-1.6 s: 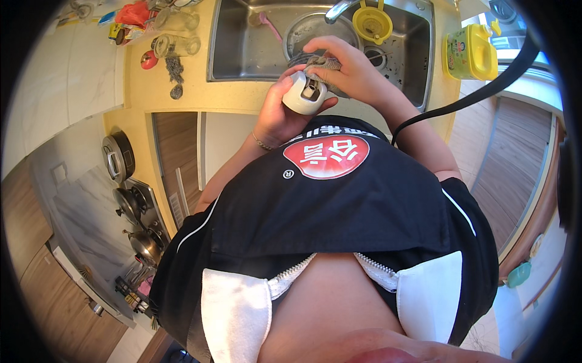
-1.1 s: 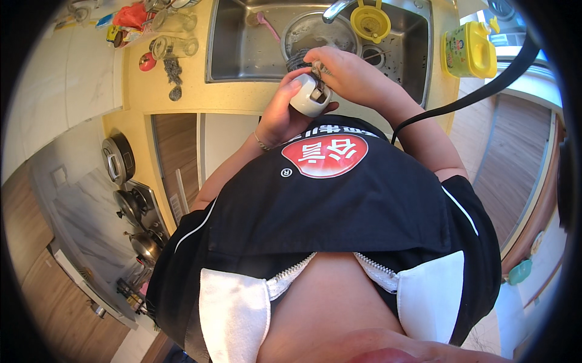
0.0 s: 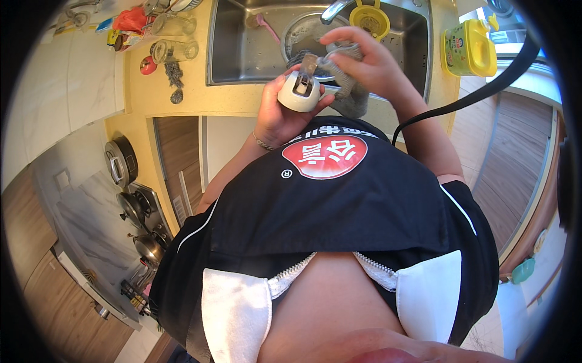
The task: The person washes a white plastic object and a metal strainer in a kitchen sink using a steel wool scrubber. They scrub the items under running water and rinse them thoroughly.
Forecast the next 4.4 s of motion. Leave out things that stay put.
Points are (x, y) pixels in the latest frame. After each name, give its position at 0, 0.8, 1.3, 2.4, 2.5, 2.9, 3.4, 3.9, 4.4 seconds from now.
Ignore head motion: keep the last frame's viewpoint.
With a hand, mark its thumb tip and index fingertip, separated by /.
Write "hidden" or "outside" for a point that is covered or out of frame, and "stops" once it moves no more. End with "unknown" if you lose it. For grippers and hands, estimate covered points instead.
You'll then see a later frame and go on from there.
white plastic oil-bottle lid with handle and flip cap: (299, 92) (298, 88) (300, 87) (298, 95) (293, 88) (293, 88) (287, 97) (282, 81) (292, 87)
light grey mesh dishcloth: (349, 88) (336, 84) (343, 65) (307, 101) (314, 104) (353, 94) (349, 98) (342, 90) (306, 95)
left hand: (279, 75)/(303, 65) (279, 72)/(306, 69) (281, 72)/(307, 70) (287, 76)/(309, 74) (276, 76)/(300, 73) (265, 73)/(286, 65) (271, 74)/(287, 63) (252, 71)/(290, 67) (269, 74)/(299, 71)
right hand: (334, 57)/(327, 42) (321, 49)/(319, 33) (334, 39)/(331, 29) (301, 94)/(302, 81) (308, 100)/(307, 87) (343, 57)/(340, 57) (342, 63)/(336, 65) (333, 57)/(326, 59) (297, 93)/(296, 64)

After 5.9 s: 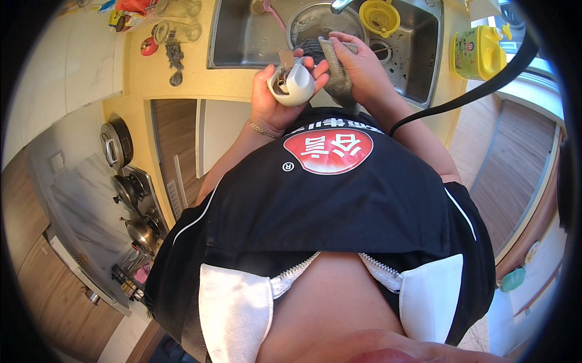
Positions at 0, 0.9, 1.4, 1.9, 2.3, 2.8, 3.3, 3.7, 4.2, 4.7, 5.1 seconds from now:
white plastic oil-bottle lid with handle and flip cap: (292, 83) (300, 78) (329, 53) (349, 45) (353, 46) (359, 51) (361, 55) (356, 57) (355, 53) (358, 53) (344, 65)
light grey mesh dishcloth: (338, 73) (337, 84) (413, 8) (444, 47) (439, 42) (443, 40) (447, 35) (447, 36) (446, 35) (444, 36) (442, 40)
left hand: (268, 63)/(301, 52) (278, 54)/(301, 50) (321, 34)/(331, 34) (345, 30)/(348, 22) (345, 30)/(350, 27) (361, 33)/(371, 35) (360, 39)/(370, 42) (359, 36)/(365, 38) (363, 46)/(358, 34) (365, 49)/(352, 32) (343, 54)/(356, 35)
right hand: (333, 39)/(330, 35) (326, 54)/(329, 49) outside (425, 11)/outside (430, 11)/outside (434, 11)/outside (436, 12)/outside (437, 13)/outside (436, 8)/outside (436, 4)/outside (437, 9)/outside

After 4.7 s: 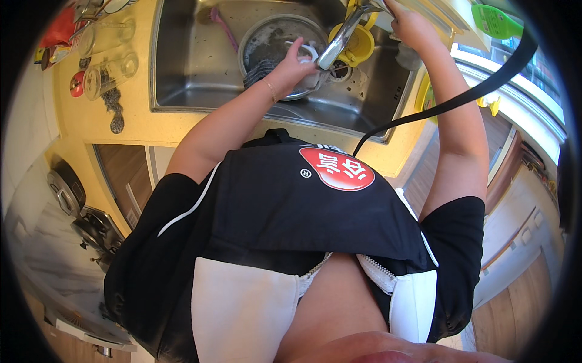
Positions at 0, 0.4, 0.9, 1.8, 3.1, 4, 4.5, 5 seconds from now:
white plastic oil-bottle lid with handle and flip cap: (311, 69) (303, 93) (259, 75) (225, 80) (196, 84) (256, 63) (283, 48) (329, 2)
light grey mesh dishcloth: (406, 57) (403, 60) (385, 77) (338, 102) (315, 98) (324, 105) (351, 101) (386, 78)
left hand: (320, 68)/(303, 43) (305, 89)/(312, 54) (251, 54)/(256, 50) (214, 75)/(196, 35) unknown
right hand: (404, 24)/outside (404, 29)/outside (388, 43)/(405, 35) (324, 77)/(329, 61) (311, 84)/(314, 69) (292, 66)/(265, 58) (320, 63)/(292, 22) (357, 51)/(353, 4)

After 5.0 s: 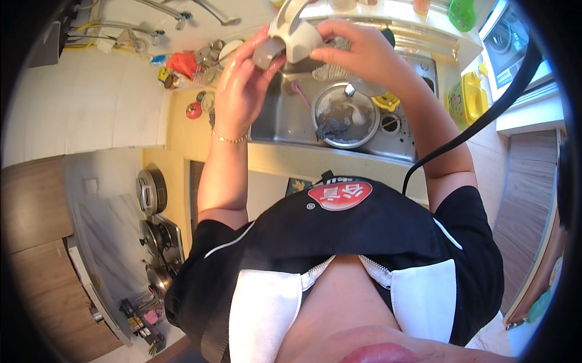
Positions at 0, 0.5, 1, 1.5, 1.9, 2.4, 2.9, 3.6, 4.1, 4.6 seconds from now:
white plastic oil-bottle lid with handle and flip cap: (293, 40) (283, 63) (280, 67) (312, 67) (331, 69) (323, 94) (250, 139) (229, 145) stops
light grey mesh dishcloth: (350, 71) (341, 84) (331, 84) (358, 110) (368, 116) (340, 120) (363, 153) (368, 155) (371, 162) (381, 168)
left hand: (248, 57)/(262, 33) (255, 73)/(274, 48) (252, 73)/(275, 50) (288, 68)/(308, 57) (299, 78)/(311, 81) (310, 90)/(321, 84) (260, 145)/(245, 139) (239, 147)/(222, 140) (241, 150)/(222, 143) (330, 143)/(331, 133)
right hand: (317, 57)/(314, 40) (317, 85)/(304, 48) (310, 94)/(300, 41) (314, 92)/(311, 39) (328, 92)/(334, 45) (325, 118)/(327, 71) (332, 134)/(334, 102) (347, 137)/(353, 114) (352, 140)/(357, 119) (369, 143)/(376, 123)

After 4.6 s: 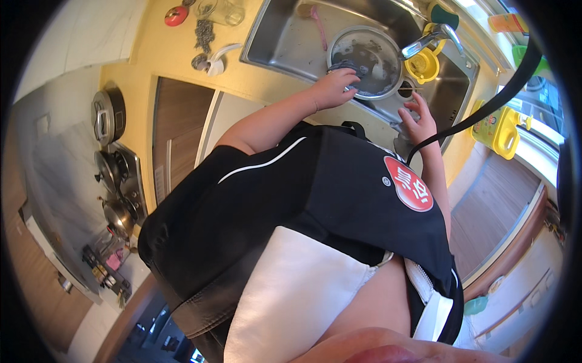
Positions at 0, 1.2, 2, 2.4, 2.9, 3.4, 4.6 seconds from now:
white plastic oil-bottle lid with handle: hidden (372, 71) (360, 58) (360, 59) (368, 53) (363, 34) (396, 44)
light grey mesh dishcloth: (403, 141) (399, 127) (383, 72) (382, 75) (391, 76) (392, 82) (402, 94)
left hand: (355, 91)/(357, 80) (375, 73)/(376, 69) (357, 55)/(358, 51) (356, 54)/(355, 50) (360, 42)/(367, 41) (363, 26)/(368, 25) (385, 20)/(397, 22)
right hand: (400, 111)/(412, 93) (406, 103)/(416, 101) (370, 78)/(376, 66) (374, 84)/(371, 79) (394, 66)/(388, 64) (396, 73)/(392, 69) (401, 80)/(405, 71)

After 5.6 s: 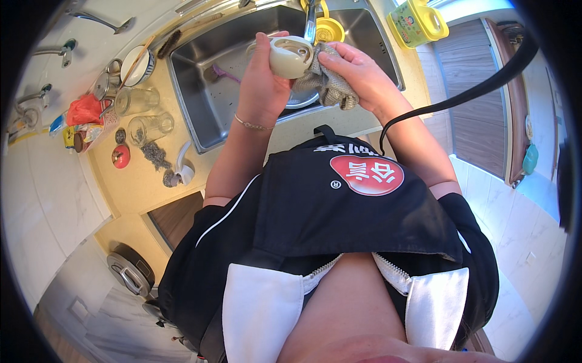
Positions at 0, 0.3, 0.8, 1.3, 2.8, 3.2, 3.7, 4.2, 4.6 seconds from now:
white plastic oil-bottle lid with handle: (290, 56) (288, 55) (296, 59) (299, 66) (289, 65) (305, 99) (338, 91) (320, 78) (318, 78)
light grey mesh dishcloth: (331, 82) (330, 85) (328, 90) (326, 96) (322, 92) (332, 115) (352, 109) (333, 90) (334, 91)
left hand: (258, 38)/(286, 34) (256, 42)/(278, 31) (278, 51)/(286, 37) (274, 51)/(292, 45) (279, 63)/(280, 49) (304, 94)/(304, 84) (307, 91)/(303, 92) (291, 73)/(280, 63) (309, 86)/(308, 84)
right hand: (322, 55)/(311, 51) (324, 63)/(314, 55) (318, 64)/(308, 60) (320, 68)/(309, 68) (318, 74)/(312, 72) (318, 94)/(314, 90) (339, 89)/(339, 85) (322, 80)/(323, 81) (322, 79)/(320, 81)

